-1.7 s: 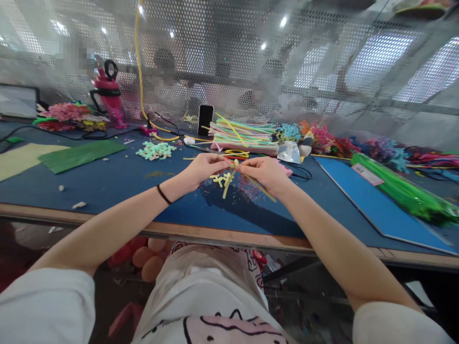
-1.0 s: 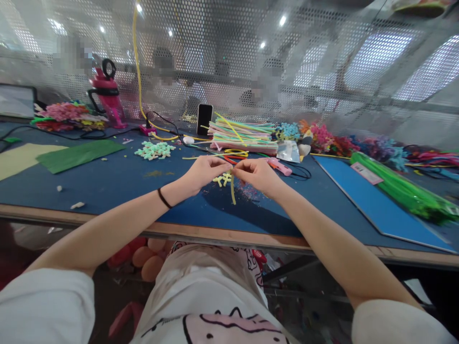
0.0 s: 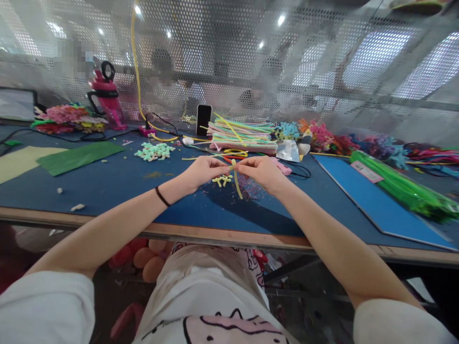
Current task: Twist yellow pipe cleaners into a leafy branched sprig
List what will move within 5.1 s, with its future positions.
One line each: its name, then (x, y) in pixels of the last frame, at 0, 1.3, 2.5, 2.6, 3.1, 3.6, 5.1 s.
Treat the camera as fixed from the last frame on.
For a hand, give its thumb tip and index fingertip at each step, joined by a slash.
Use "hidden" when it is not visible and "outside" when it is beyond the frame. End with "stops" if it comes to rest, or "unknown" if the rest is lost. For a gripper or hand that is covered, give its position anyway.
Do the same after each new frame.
right hand: (234, 169)/(233, 171) (239, 160)/(237, 161) (235, 166)/(234, 169) (234, 167)/(233, 169) (233, 172)/(239, 179) (237, 166)/(235, 168) (238, 171)/(235, 171)

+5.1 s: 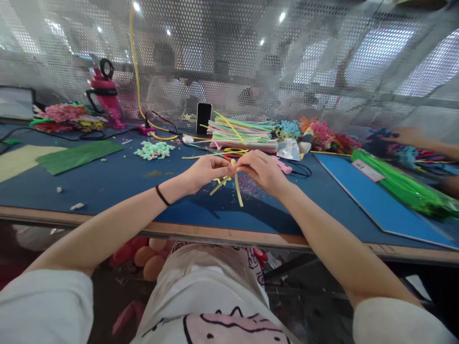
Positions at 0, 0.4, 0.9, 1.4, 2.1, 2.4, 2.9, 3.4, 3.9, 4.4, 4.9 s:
yellow pipe cleaner sprig: (234, 167) (234, 166) (233, 171) (231, 168) (231, 165) (231, 161) (231, 165) (234, 165) (233, 160) (235, 156) (235, 164)
left hand: (240, 169)/(234, 175) (237, 168)/(233, 172) (233, 175)/(229, 179) (232, 169)/(231, 171) (233, 165)/(231, 166) (232, 161)/(231, 161) (232, 163)/(231, 164) (231, 161)/(232, 162) (227, 162)/(232, 163) (232, 158)/(229, 160) (224, 169)/(235, 161)
right hand: (238, 170)/(236, 170) (238, 166)/(237, 167) (229, 170)/(240, 177) (237, 173)/(234, 173) (235, 162)/(242, 171) (231, 163)/(232, 169) (226, 167)/(234, 177) (231, 163)/(233, 166) (231, 162)/(231, 165) (233, 161)/(232, 161) (232, 166)/(234, 168)

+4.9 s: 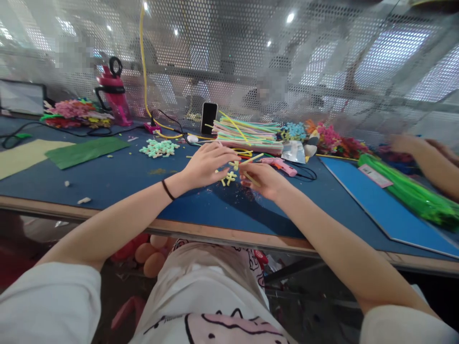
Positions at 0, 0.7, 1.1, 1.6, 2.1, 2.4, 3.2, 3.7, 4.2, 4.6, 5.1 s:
left hand: (229, 170)/(240, 161) (230, 170)/(237, 158) (234, 167)/(228, 171) (232, 172)/(238, 169) (231, 168)/(237, 160) (232, 170)/(239, 169) (231, 171)/(238, 169) (235, 164)/(232, 169) (237, 161)/(234, 165) (237, 161)/(233, 161) (237, 160)/(234, 161)

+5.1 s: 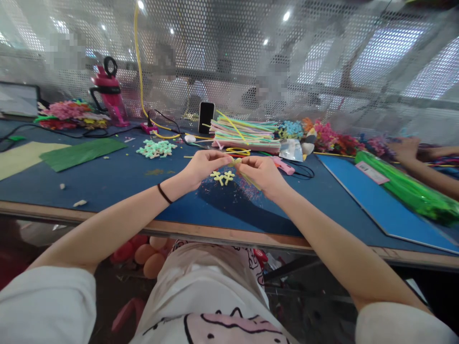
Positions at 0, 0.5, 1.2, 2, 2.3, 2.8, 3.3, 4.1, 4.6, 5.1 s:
yellow pipe cleaner sprig: (236, 163) (236, 167) (237, 160) (233, 164) (241, 157) (236, 161) (233, 167) (232, 163) (236, 174) (232, 162)
left hand: (234, 160)/(231, 160) (236, 162)/(233, 163) (236, 163)/(233, 165) (235, 161)/(233, 163) (239, 167)/(237, 171) (237, 165)/(234, 164) (240, 165)/(235, 170) (235, 166)/(232, 170) (240, 182)/(232, 186) (236, 169)/(234, 171)
right hand: (234, 165)/(236, 171) (234, 167)/(236, 173) (237, 161)/(238, 164) (231, 171)/(233, 174) (239, 160)/(238, 161) (230, 167)/(236, 173) (231, 174)/(236, 176) (231, 168)/(234, 169) (235, 175)/(237, 176) (232, 173)/(235, 178)

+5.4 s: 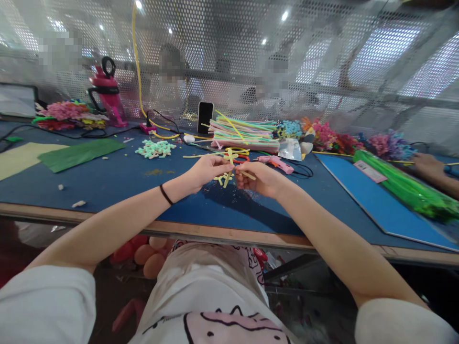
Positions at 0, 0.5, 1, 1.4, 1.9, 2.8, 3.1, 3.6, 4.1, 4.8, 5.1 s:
left hand: (237, 168)/(233, 171) (236, 165)/(232, 168) (234, 168)/(231, 170) (239, 170)/(236, 171) (234, 166)/(233, 169) (231, 168)/(229, 173) (236, 170)/(232, 173) (235, 164)/(233, 165) (231, 162)/(232, 162) (235, 165)/(232, 166) (235, 166)/(233, 167)
right hand: (234, 169)/(239, 175) (235, 168)/(237, 169) (233, 167)/(233, 161) (237, 168)/(238, 168) (239, 164)/(237, 166) (237, 172)/(233, 170) (237, 169)/(242, 178) (241, 155)/(244, 169) (228, 167)/(232, 177) (233, 165)/(233, 166) (236, 163)/(237, 168)

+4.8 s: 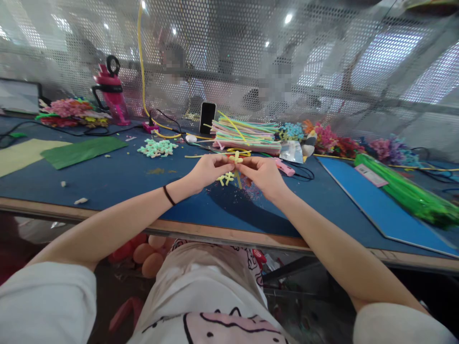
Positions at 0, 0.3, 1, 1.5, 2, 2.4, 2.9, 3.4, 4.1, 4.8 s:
left hand: (237, 166)/(235, 167) (238, 167)/(235, 168) (235, 162)/(234, 163) (236, 162)/(233, 166) (240, 170)/(233, 173) (237, 176)/(232, 176) (236, 176)/(235, 175) (237, 172)/(234, 172) (232, 162)/(229, 159) (237, 169)/(233, 170)
right hand: (235, 166)/(235, 167) (238, 164)/(240, 169) (234, 170)/(235, 173) (233, 164)/(236, 171) (232, 172)/(235, 170) (231, 174)/(235, 169) (232, 167)/(234, 170) (234, 165)/(235, 168) (229, 175)/(235, 178) (237, 169)/(240, 174)

